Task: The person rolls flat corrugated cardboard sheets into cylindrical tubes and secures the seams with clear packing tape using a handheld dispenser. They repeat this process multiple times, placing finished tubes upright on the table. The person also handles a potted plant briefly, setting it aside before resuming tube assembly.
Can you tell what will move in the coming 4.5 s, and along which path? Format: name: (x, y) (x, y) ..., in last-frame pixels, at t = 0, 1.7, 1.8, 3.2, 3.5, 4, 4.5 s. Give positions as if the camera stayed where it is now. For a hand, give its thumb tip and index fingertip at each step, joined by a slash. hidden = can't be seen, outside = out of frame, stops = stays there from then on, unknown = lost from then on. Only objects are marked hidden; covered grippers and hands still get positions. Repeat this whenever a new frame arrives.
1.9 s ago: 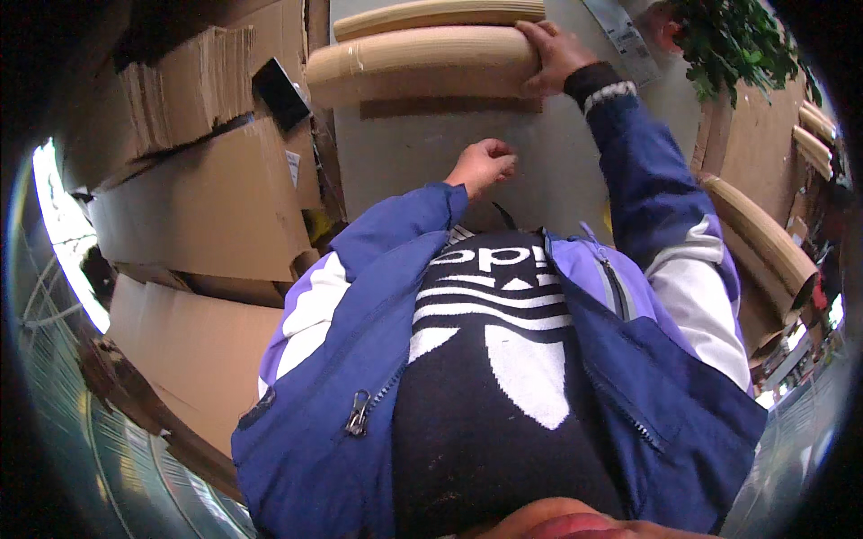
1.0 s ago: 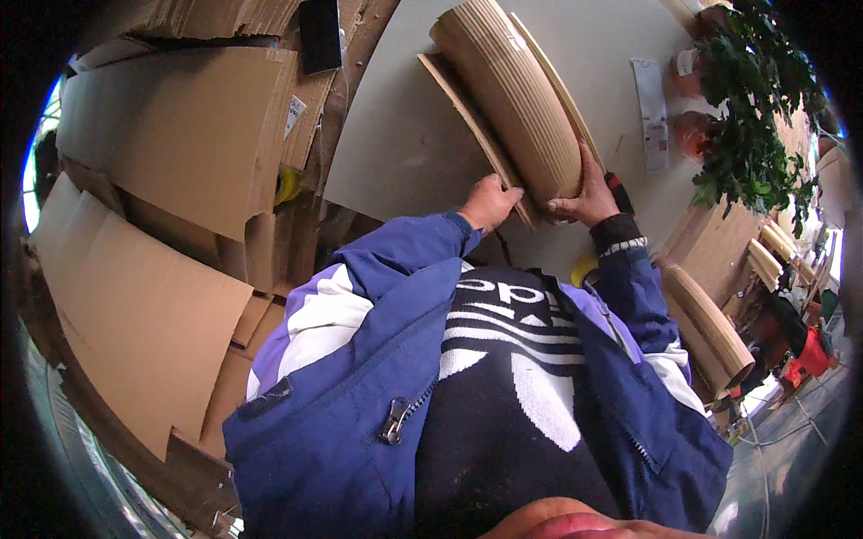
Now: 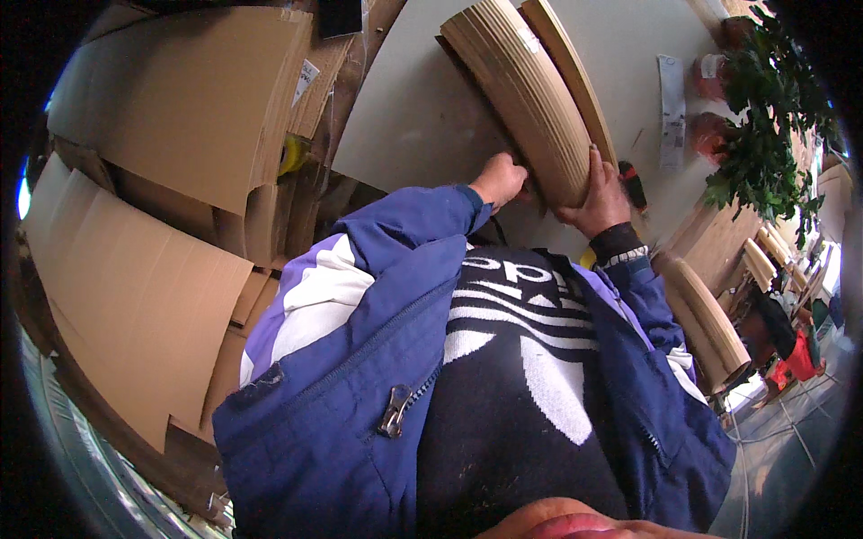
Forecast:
rolled corrugated cardboard tube: (529, 105) (508, 108) (508, 106) (546, 107) stops
left hand: (524, 171)/(513, 173) (557, 156)/(557, 152) (562, 150)/(562, 143) (578, 137)/(582, 113) (601, 117)/(608, 115) (585, 117)/(586, 117) (584, 112)/(588, 111)
right hand: (566, 211)/(598, 146) (539, 211)/(571, 161) (539, 212)/(570, 161) (569, 180)/(606, 139) (566, 183)/(606, 135) (572, 175)/(589, 145) (576, 180)/(591, 150)

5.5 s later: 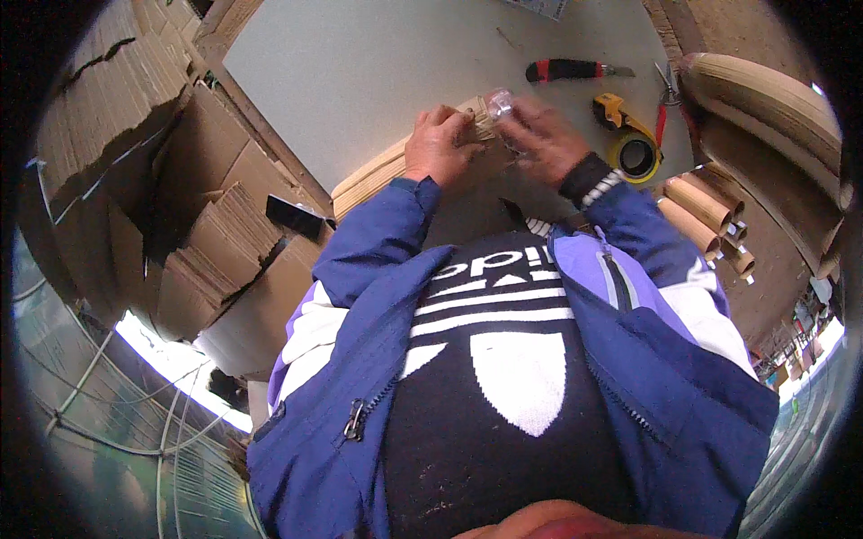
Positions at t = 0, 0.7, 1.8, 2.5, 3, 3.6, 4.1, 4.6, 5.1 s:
rolled corrugated cardboard tube: (407, 164) (421, 176) (426, 177) (424, 177) (445, 157) (448, 162) (399, 117) (403, 104) (367, 81)
yellow packing tape dispenser: (626, 137) (616, 133) (519, 136) (533, 172) (535, 186) (531, 187) (482, 121) (497, 108) (476, 99)
left hand: (473, 145)/(469, 116) (494, 159)/(487, 132) (506, 156)/(504, 137) (497, 158)/(494, 136) (496, 147)/(486, 97) (474, 120)/(464, 85) (462, 108)/(434, 51) (429, 68)/(411, 33) (423, 62)/(384, 6)
right hand: (526, 143)/(509, 119) (630, 140)/(635, 110) (514, 136)/(524, 92) (542, 184)/(544, 131) (544, 212)/(545, 167) (541, 218)/(538, 181) (503, 161)/(496, 111) (508, 142)/(499, 102) (496, 140)/(481, 93)

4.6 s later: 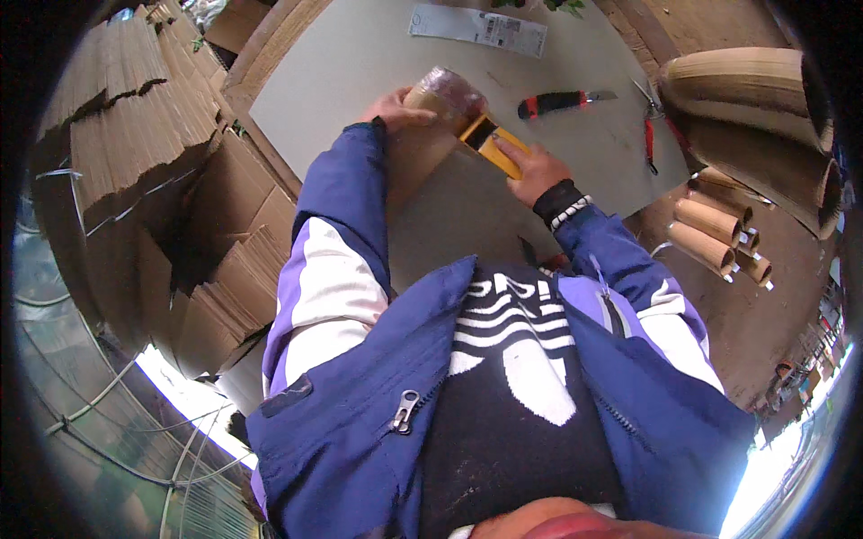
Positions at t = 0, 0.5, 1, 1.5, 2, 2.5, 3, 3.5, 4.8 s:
rolled corrugated cardboard tube: (413, 151) (379, 130) (390, 141) (410, 177) (409, 169) (369, 156) (362, 143) (418, 182) (352, 140)
yellow packing tape dispenser: (495, 146) (473, 139) (464, 112) (454, 141) (517, 176) (405, 109) (434, 114) (500, 167) (426, 119)
left hand: (433, 115)/(415, 84) (427, 110)/(389, 61) (414, 109)/(398, 74) (425, 153)/(394, 103) (437, 139)/(393, 103) (382, 123)/(349, 82) (382, 111)/(353, 87) (429, 140)/(420, 108) (371, 107)/(331, 85)
right hand: (510, 177)/(497, 141) (496, 175)/(477, 133) (488, 137)/(470, 107) (480, 175)/(460, 137) (536, 203)/(516, 165) (432, 137)/(412, 105) (455, 131)/(435, 107) (518, 197)/(502, 159) (452, 148)/(431, 115)

